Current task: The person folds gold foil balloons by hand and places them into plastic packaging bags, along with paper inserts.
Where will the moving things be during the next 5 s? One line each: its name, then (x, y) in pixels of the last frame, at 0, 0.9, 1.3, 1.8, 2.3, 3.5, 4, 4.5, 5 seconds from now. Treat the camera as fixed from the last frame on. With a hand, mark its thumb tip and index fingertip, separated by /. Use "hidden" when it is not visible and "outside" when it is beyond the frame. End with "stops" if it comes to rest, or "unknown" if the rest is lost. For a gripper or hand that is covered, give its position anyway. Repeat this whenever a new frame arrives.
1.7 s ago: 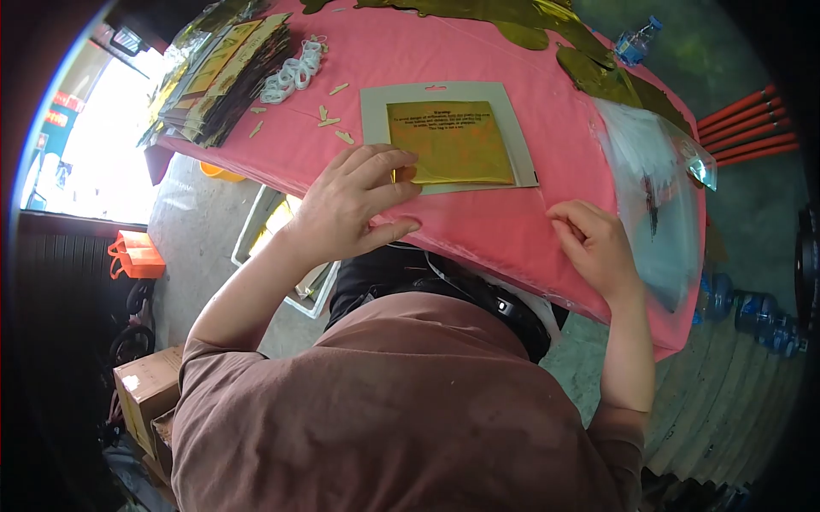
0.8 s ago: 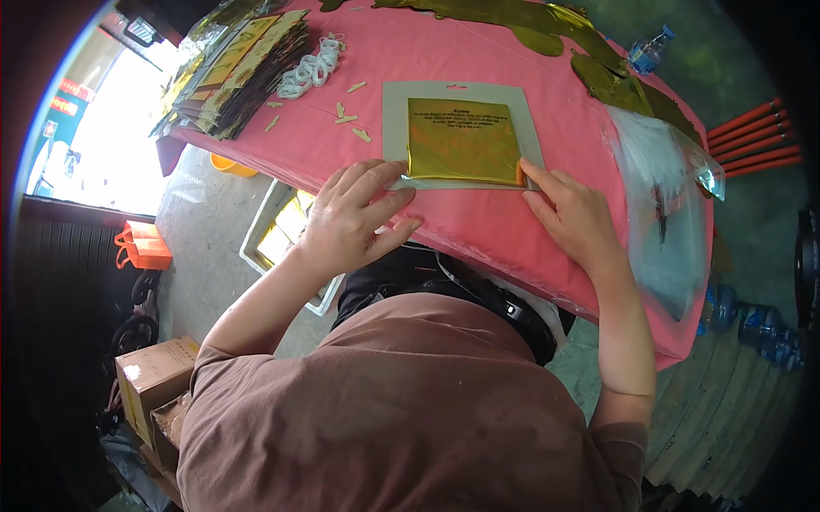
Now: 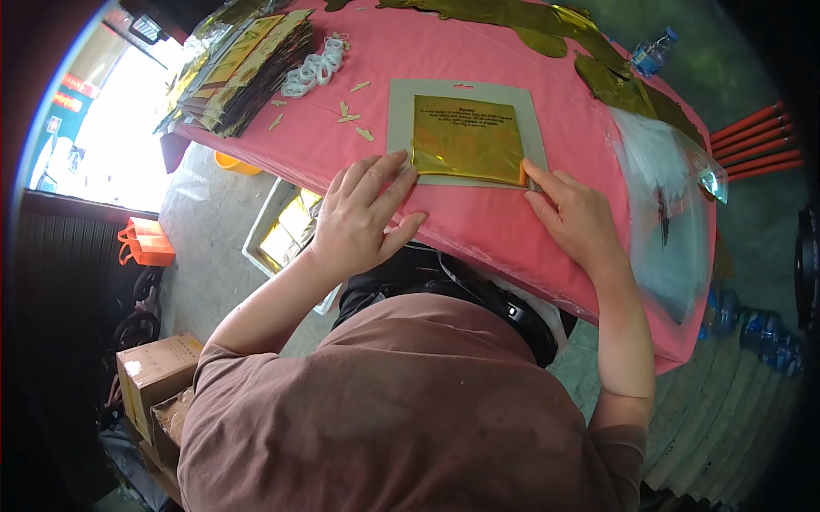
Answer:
plastic packet with folded gold balloon and card insert: (465, 134) (469, 145) (471, 146) (472, 146) (469, 146) (494, 117) (493, 136) (498, 138) (489, 135)
left hand: (416, 215)/(413, 172) (406, 215)/(413, 188) (409, 210)/(417, 187) (412, 196)/(417, 186) (406, 180)/(405, 169) (394, 160)/(403, 139) (492, 219)/(524, 173) unknown

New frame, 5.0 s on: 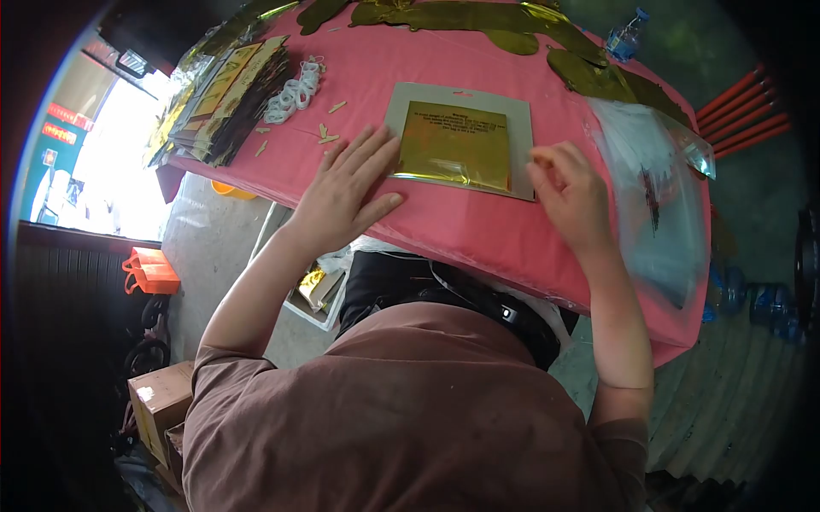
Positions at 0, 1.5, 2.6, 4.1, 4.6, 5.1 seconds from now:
left hand: (400, 198)/(394, 140) (437, 215)/(455, 167) (436, 215)/(453, 168) unknown
right hand: (539, 167)/(543, 151) (471, 171)/(472, 164) (474, 167)/(479, 160) (485, 179)/(491, 174) (482, 182)/(490, 176) (507, 193)/(515, 191)

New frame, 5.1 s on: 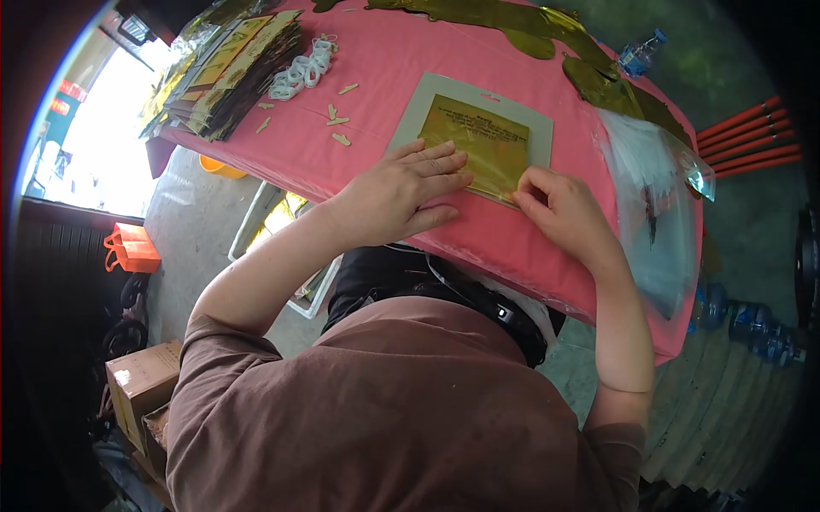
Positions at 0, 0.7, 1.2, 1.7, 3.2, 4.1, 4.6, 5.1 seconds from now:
plastic packet with folded gold balloon and card insert: (473, 140) (479, 141) (479, 140) (481, 136) (444, 130) (512, 122) (495, 137) (517, 135)
left hand: (448, 212)/(467, 174) (449, 212)/(471, 169) (449, 210)/(470, 171) (464, 210)/(473, 158) (369, 176)/(378, 176) (527, 63)/(518, 51) (521, 63)/(518, 49) (481, 89)/(492, 50)
right hand: (521, 195)/(528, 195) (530, 192)/(538, 190) (558, 190)/(555, 174) (504, 227)/(505, 177) (541, 198)/(557, 148) (537, 161)/(532, 146) (532, 169)/(526, 158) (543, 156)/(541, 152)

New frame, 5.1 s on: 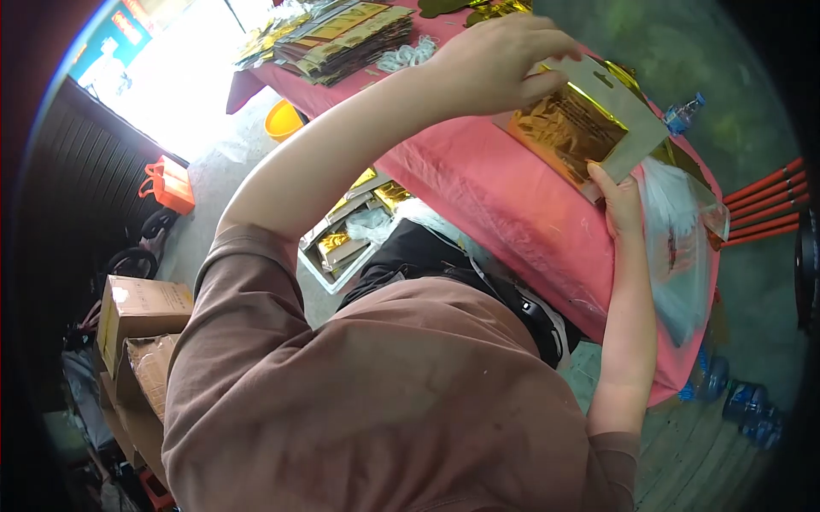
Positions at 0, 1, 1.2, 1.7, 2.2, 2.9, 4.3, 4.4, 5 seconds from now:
plastic packet with folded gold balloon and card insert: (579, 125) (290, 199) (314, 225) (310, 188) (310, 188) hidden hidden hidden hidden
gold foil letter A balloon: (497, 10) (497, 10) (497, 10) (497, 10) (497, 10) outside (532, 27) (536, 42) (529, 72)
left hand: (564, 81)/(573, 62) (264, 214)/(274, 208) (286, 229)/(293, 226) (340, 187)/(343, 196) (385, 35)/(383, 22) (480, 34)/(480, 33) outside (533, 2)/(528, 1) (519, 47)/(517, 41)
right hand: (590, 168)/(589, 165) (506, 129)/(495, 121) (508, 132)/(498, 126) (498, 131)/(490, 123) (488, 137)/(488, 118) (491, 137)/(489, 120) (553, 33)/(566, 17) (564, 15)/(576, 1) (533, 36)/(541, 44)

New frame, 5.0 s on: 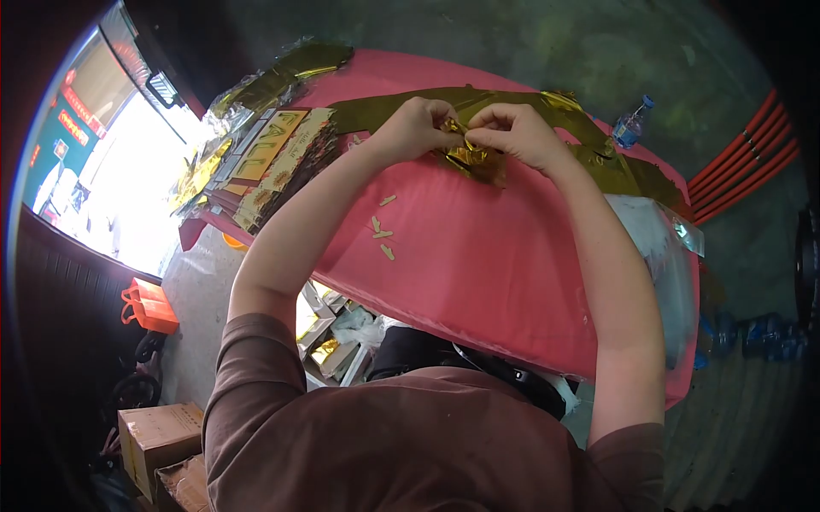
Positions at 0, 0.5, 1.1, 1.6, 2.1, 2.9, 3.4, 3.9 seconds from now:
gold foil letter A balloon: (471, 151) (483, 164) (482, 134) (590, 59) (649, 160) (599, 183) (590, 188) (496, 229)
bunch of flat gold foil balloons: (378, 113) (399, 113) (394, 115) (409, 65) (371, 57) (389, 92) stops
left hand: (457, 140)/(453, 131) (435, 160)/(422, 146) (451, 125)/(455, 124) (387, 72)/(393, 75) (366, 67)/(371, 67) (553, 190)/(570, 113) (484, 149)/(491, 135) (416, 226)/(428, 205)
right hand: (471, 130)/(481, 136) (514, 109)/(505, 112) (551, 110)/(538, 104) (757, 143)/(751, 129) (773, 183)/(767, 160) (658, 161)/(639, 153) (715, 217)/(703, 195) (624, 327)/(626, 325)

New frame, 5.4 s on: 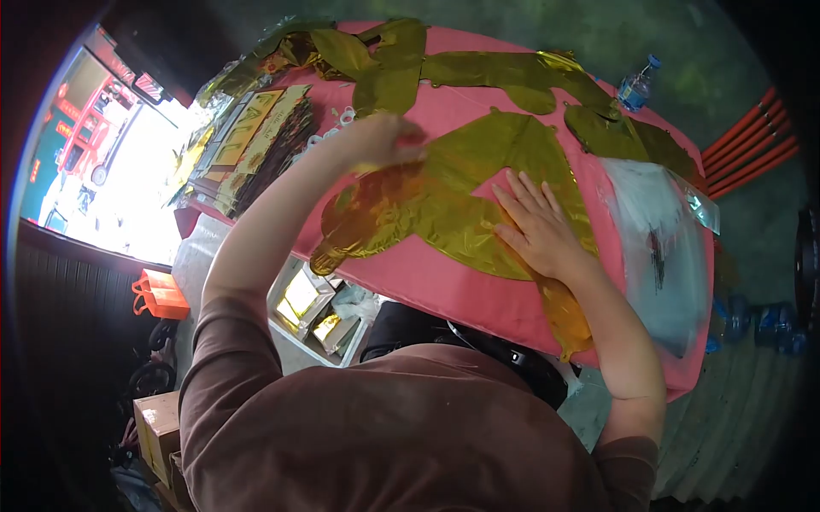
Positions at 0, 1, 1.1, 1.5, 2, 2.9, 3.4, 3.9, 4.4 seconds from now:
gold foil letter F balloon: (512, 73) (522, 71) (523, 72) (524, 71) (523, 71) (518, 74) (518, 67) (523, 63) (611, 67)
left hand: (421, 158)/(418, 134) (452, 86)/(449, 85) (453, 86)/(450, 85) (461, 75)/(454, 79) (449, 65)/(448, 60) (473, 53)/(465, 56) (481, 75)/(471, 64) (430, 67)/(437, 61) (503, 107)/(499, 84)

